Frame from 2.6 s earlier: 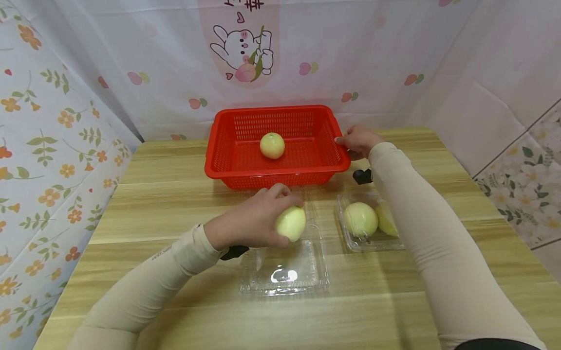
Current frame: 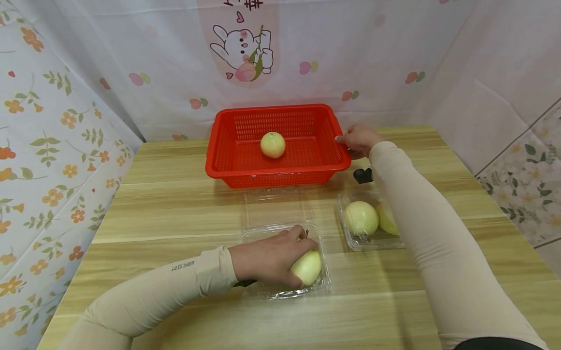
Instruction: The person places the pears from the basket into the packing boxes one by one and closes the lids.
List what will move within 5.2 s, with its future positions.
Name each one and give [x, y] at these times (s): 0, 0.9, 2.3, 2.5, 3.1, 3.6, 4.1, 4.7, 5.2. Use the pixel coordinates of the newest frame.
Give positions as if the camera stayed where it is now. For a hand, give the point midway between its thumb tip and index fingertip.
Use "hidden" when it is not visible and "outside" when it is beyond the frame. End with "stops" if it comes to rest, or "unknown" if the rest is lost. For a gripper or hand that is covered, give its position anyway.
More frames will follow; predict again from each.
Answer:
left hand: [312, 270] [306, 264] [291, 228] [287, 219] [277, 185] [276, 157] [277, 141] [279, 132] [279, 129]

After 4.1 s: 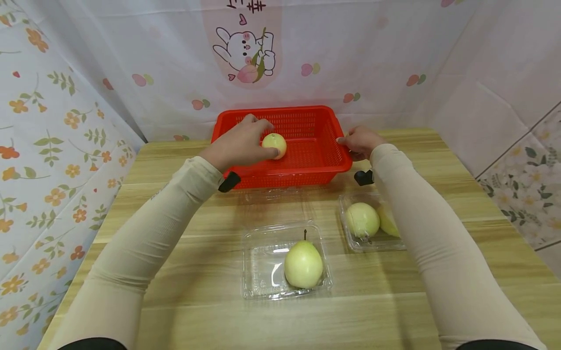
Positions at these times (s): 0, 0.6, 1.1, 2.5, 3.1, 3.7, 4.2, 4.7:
left hand: [279, 142] [281, 133] [281, 130] [285, 134] [286, 142] [285, 144] [285, 142] [287, 139]

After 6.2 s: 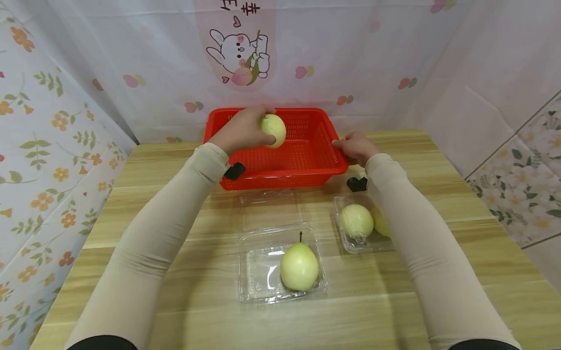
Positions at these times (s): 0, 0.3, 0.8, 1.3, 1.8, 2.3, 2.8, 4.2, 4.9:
round yellow-green pear: [271, 130] [269, 131] [267, 139] [265, 147] [261, 156] [258, 166] [253, 177] [258, 235] [262, 258]
left hand: [278, 126] [275, 126] [272, 136] [272, 145] [269, 155] [267, 165] [261, 174] [264, 236] [268, 258]

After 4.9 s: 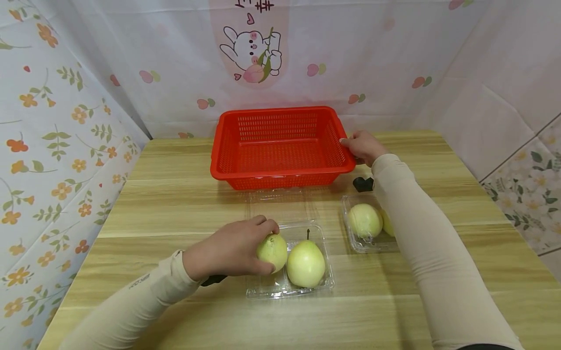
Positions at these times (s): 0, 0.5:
left hand: [275, 254] [278, 265]

